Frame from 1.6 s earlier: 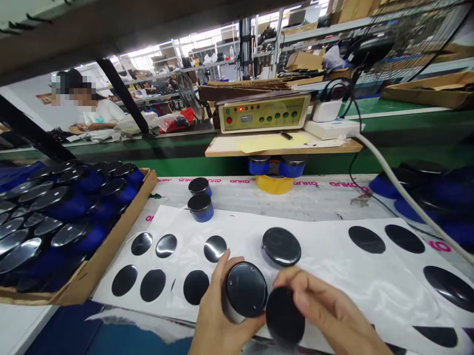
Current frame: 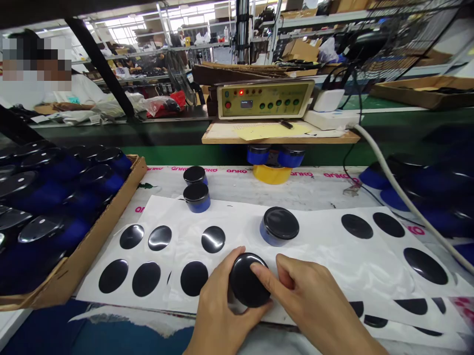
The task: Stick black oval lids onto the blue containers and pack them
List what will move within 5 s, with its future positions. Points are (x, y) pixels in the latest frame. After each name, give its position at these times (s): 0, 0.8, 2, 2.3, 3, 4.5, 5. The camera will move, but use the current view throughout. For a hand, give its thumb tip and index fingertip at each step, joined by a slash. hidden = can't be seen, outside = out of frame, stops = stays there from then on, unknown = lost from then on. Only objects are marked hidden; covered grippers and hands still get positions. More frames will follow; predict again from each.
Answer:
blue container with black top: (248, 282) (174, 132) (114, 128) stops
blue container with black top: (279, 227) (239, 179) (135, 132) stops
blue container with black top: hidden hidden (195, 143) (203, 139) (173, 146) (182, 146) (146, 143)
blue container with black top: hidden hidden hidden (215, 150) (215, 166) hidden (190, 139)
black oval lid sticker: (250, 279) (175, 128) (109, 122) stops
black oval lid sticker: (213, 239) (213, 239) (213, 239) (213, 239) (213, 239) (213, 239) (205, 248)
left hand: (260, 297)/(241, 253) (182, 149)/(174, 140) (204, 145)/(201, 140) (212, 140)/(209, 135) (182, 150)/(176, 138) (190, 151)/(185, 141) (185, 245)/(202, 230)
right hand: (258, 266)/(290, 291) (233, 184)/(235, 167) (216, 143)/(220, 136) (209, 146)/(212, 141) (211, 173)/(219, 152) unknown

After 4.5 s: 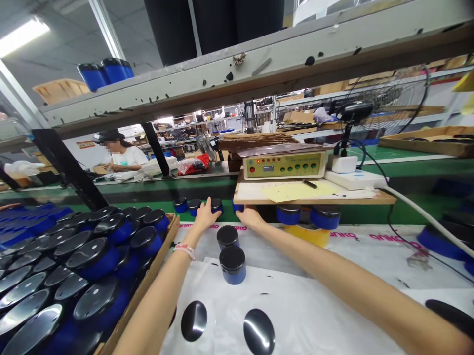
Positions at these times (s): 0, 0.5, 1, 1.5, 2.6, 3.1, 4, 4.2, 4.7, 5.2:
blue container with black top: (216, 206) (196, 212) stops
blue container with black top: (233, 264) (233, 264) (233, 264) (242, 272) (242, 273) (242, 272) (247, 218) (238, 212) stops
black oval lid sticker: (259, 331) (250, 346) (272, 322) (242, 262) (241, 268) (241, 267) (245, 214) (238, 209) stops
black oval lid sticker: outside outside outside outside outside outside outside outside outside (250, 296)
white sticker backing sheet: (318, 323) (318, 323) (318, 323) (318, 323) (318, 323) (318, 323) outside (320, 348) (311, 310) (311, 310)
left hand: (220, 209)/(215, 199) (227, 338)/(243, 312) (232, 336)/(241, 304) (252, 283)/(236, 250) (253, 289)/(236, 252) (253, 289)/(236, 253) outside/(247, 304) outside/(240, 300) (231, 286)/(236, 291) (229, 276)/(230, 273)

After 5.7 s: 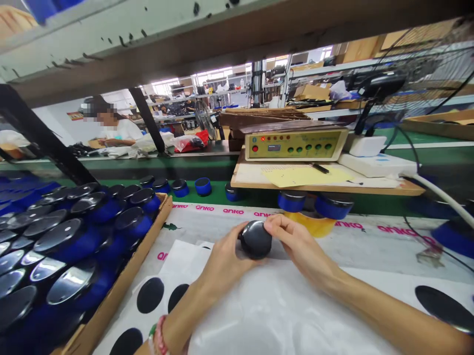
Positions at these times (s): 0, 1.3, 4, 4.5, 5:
left hand: (261, 258)/(250, 223) (262, 261)/(251, 229) (435, 216)/(412, 206) (438, 205)/(421, 190) (403, 213)/(387, 202)
right hand: (268, 223)/(272, 234) (260, 231)/(277, 240) unknown

